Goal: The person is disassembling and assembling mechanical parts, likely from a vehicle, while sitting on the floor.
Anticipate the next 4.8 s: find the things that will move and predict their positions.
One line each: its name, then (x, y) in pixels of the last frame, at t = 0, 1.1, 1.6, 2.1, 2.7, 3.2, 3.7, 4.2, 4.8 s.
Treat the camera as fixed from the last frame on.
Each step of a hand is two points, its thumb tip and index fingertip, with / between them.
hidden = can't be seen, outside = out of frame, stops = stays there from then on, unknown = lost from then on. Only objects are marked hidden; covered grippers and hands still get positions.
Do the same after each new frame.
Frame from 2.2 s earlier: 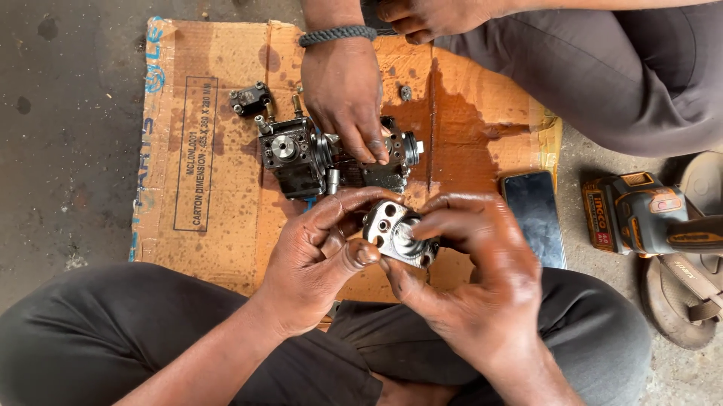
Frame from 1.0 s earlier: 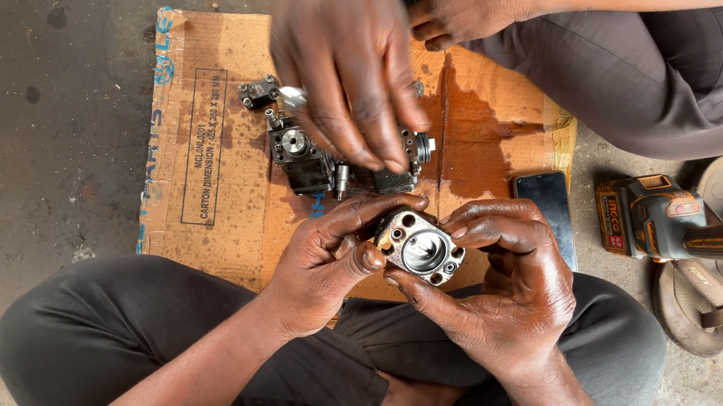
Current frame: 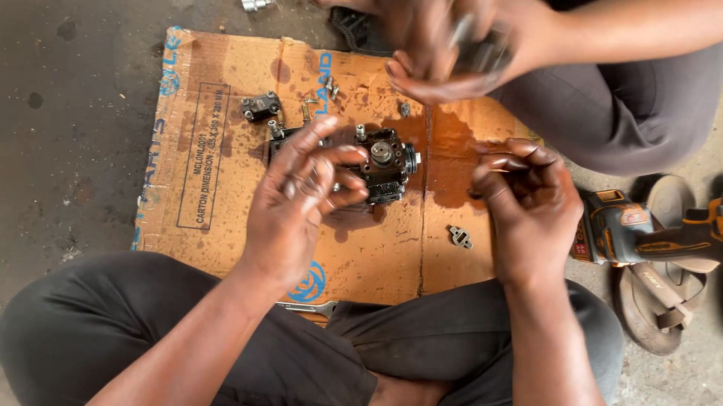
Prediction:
left hand: (325, 168)/(331, 122) (377, 286)/(374, 251) (378, 288)/(375, 251) (378, 288)/(374, 254) (377, 287)/(374, 253) (379, 287)/(375, 251) (378, 287)/(376, 251) stops
right hand: (484, 170)/(508, 149) (423, 178)/(431, 172) (420, 179)/(428, 174) (417, 180)/(423, 175) (417, 181)/(423, 174) (414, 181)/(420, 175) (413, 182)/(420, 177) (412, 182)/(419, 176) (439, 118)/(462, 97)

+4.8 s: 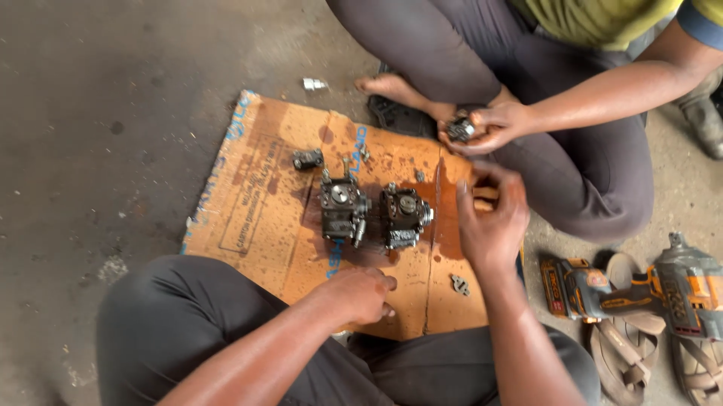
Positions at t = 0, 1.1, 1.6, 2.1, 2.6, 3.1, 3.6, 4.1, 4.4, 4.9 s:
metal pump head cover with round bore: (460, 129) hidden (536, 164) (484, 183) (529, 54) hidden hidden hidden hidden hidden
metal pump head cover with bolts: (307, 159) (307, 159) (307, 159) (307, 159) (307, 159) (307, 159) (303, 163) (290, 154) (297, 153) (299, 162)
left hand: (392, 316)/(391, 287) (400, 302)/(398, 269) (408, 273)/(405, 249) (387, 306)/(381, 275) (387, 314)/(382, 285) (326, 203)/(335, 195) (297, 174)/(302, 152) (291, 173)/(298, 138) (286, 156)/(301, 141) (286, 155)/(308, 147)
right hand: (458, 185)/(475, 173) (506, 132)/(533, 102) (521, 181)/(547, 141) (479, 191)/(492, 157) (522, 81)/(548, 54) (420, 258)/(434, 231) (386, 255)/(429, 200) (389, 253)/(429, 201) stops

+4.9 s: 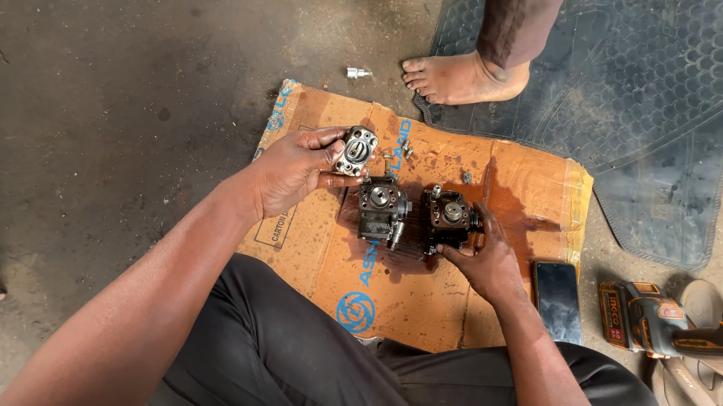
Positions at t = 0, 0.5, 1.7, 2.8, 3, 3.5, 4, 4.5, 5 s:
metal pump head cover with bolts: (355, 151) (362, 159) (282, 86) (308, 78) (308, 79) (313, 78) (352, 106) (389, 141) (400, 151)
left hand: (343, 144)/(363, 136) (357, 157)/(371, 146) (286, 88)/(284, 74) (322, 85)/(317, 66) (323, 84)/(319, 66) (325, 83)/(323, 66) (356, 111)/(361, 91) (376, 138)/(398, 131) (389, 152)/(407, 135)
right hand: (439, 250)/(480, 202) (439, 250)/(480, 202) (488, 213)/(498, 203) (389, 182)/(383, 178) (386, 185)/(378, 182) (383, 185)/(382, 175) (408, 191)/(414, 175) (453, 230)/(459, 217) (450, 230)/(456, 216)

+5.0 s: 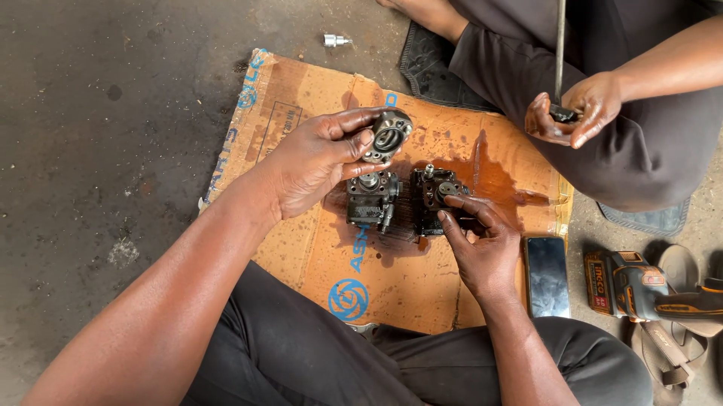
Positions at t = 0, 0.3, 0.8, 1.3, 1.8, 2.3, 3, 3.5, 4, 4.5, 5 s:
metal pump head cover with bolts: (386, 136) (388, 134) (372, 151) (381, 171) (383, 180) (377, 176) (372, 142) (380, 176) (381, 177) (382, 181) (375, 182)
left hand: (373, 137)/(392, 114) (381, 141)/(395, 117) (367, 165)/(378, 136) (368, 182)/(385, 148) (370, 192)/(382, 159) (370, 188)/(380, 158) (362, 149)/(371, 127) (368, 186)/(389, 162) (370, 190)/(388, 164) (372, 194)/(388, 169) (373, 198)/(377, 167)
right hand: (442, 216)/(448, 200) (442, 216)/(447, 201) (440, 216)/(446, 200) (441, 218)/(445, 201) (442, 216)/(448, 200) (442, 216)/(446, 200) (442, 217)/(448, 199) (445, 218)/(450, 200) (444, 218)/(449, 201) (443, 216)/(449, 199) (427, 206)/(429, 181)

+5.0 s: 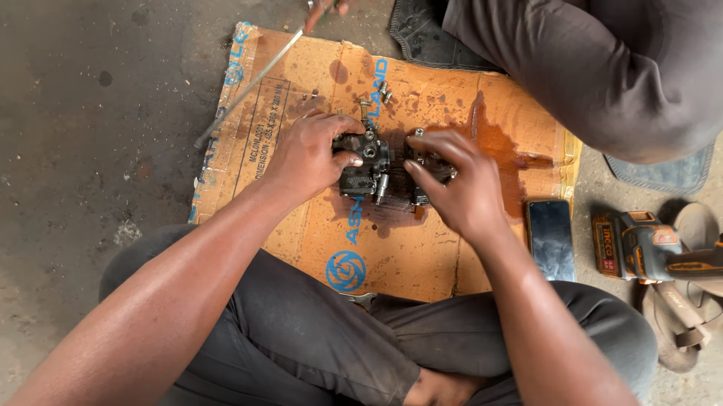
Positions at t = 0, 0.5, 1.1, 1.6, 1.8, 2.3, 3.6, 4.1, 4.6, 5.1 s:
chrome socket bit: (381, 188) (381, 188) (381, 188) (381, 188) (381, 188) (381, 193) (400, 164) (403, 230) stops
left hand: (357, 164)/(359, 131) (354, 162)/(355, 131) (346, 165)/(351, 133) (335, 151)/(352, 135) (347, 166)/(349, 139) (350, 164)/(353, 139) (350, 162)/(353, 139) (354, 159)/(356, 134) (357, 165)/(367, 122) (358, 151)/(371, 112)
right hand: (409, 167)/(412, 141) (370, 159)/(366, 138) (370, 157)/(368, 128) (369, 143)/(367, 131) (372, 144)/(368, 133) (377, 208)/(389, 182) (404, 172)/(408, 148) (400, 238)/(401, 219) stops

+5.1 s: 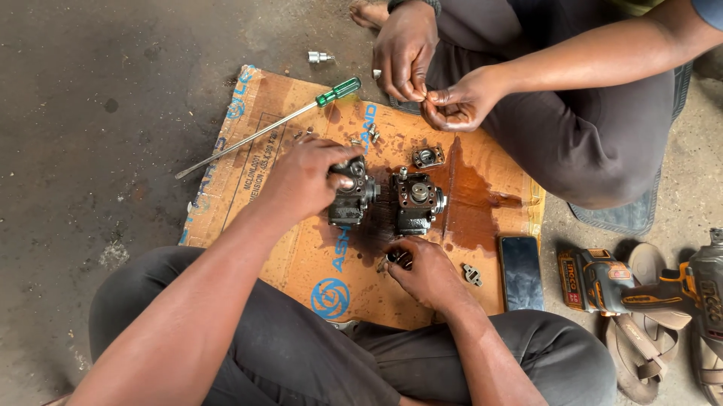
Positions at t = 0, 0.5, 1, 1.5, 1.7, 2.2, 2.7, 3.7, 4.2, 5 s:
metal pump head cover with round bore: (428, 157) (428, 157) (428, 157) (428, 157) (428, 157) (428, 157) (428, 157) (448, 149) (436, 168) (431, 162)
metal pump head cover with bolts: (348, 173) (367, 161) (372, 163) (330, 123) (305, 118) (298, 115) (293, 119) (287, 152) (283, 171) (283, 171)
left hand: (349, 185)/(362, 151) (357, 161)/(372, 148) (352, 156)/(383, 157) (307, 117)/(345, 119) (281, 113)/(316, 108) (270, 112)/(307, 106) (292, 101)/(300, 123) (306, 145)/(304, 131) (414, 195)/(428, 155) (409, 180)/(417, 161)
right hand: (388, 265)/(389, 249) (424, 190)/(427, 179) (420, 169)/(422, 158) (422, 171)/(422, 162) (416, 171)/(418, 163) (463, 156)/(465, 147) (457, 171)/(461, 163) (453, 165)/(457, 139) (445, 195)/(453, 160) (441, 190)/(454, 155)

